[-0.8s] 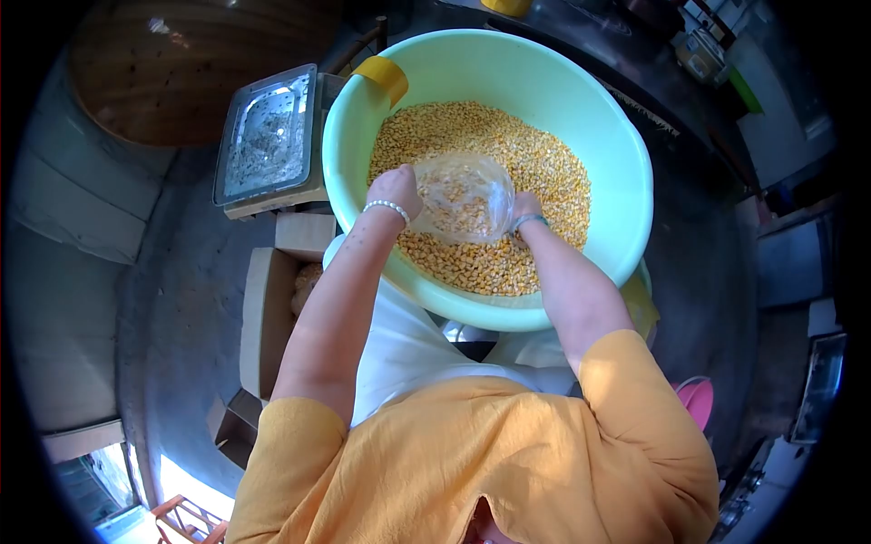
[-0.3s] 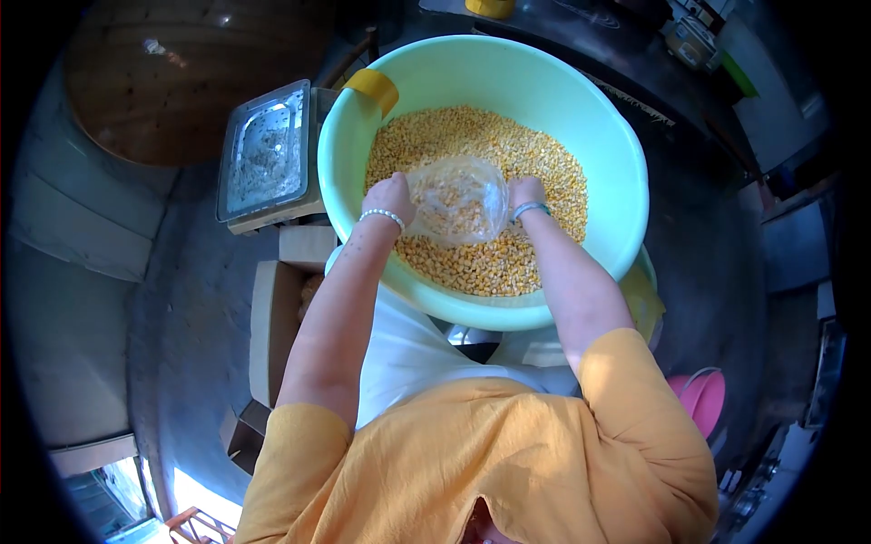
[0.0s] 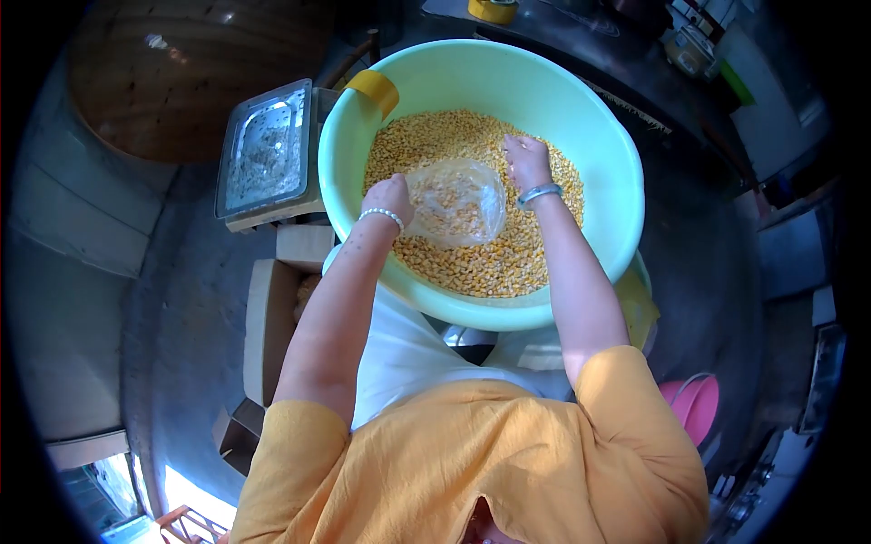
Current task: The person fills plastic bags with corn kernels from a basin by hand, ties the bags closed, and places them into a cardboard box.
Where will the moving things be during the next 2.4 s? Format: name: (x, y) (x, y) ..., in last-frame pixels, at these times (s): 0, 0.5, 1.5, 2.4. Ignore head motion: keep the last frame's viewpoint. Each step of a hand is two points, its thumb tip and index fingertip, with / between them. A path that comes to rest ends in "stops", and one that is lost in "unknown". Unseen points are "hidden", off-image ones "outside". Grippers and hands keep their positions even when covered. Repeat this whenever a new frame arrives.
left hand: (400, 199)/(397, 190) (402, 200)/(400, 194) (416, 193)/(403, 195) (416, 199)/(407, 195)
right hand: (504, 139)/(501, 150) (437, 177)/(443, 188) (527, 159)/(524, 152) (495, 203)/(506, 207)

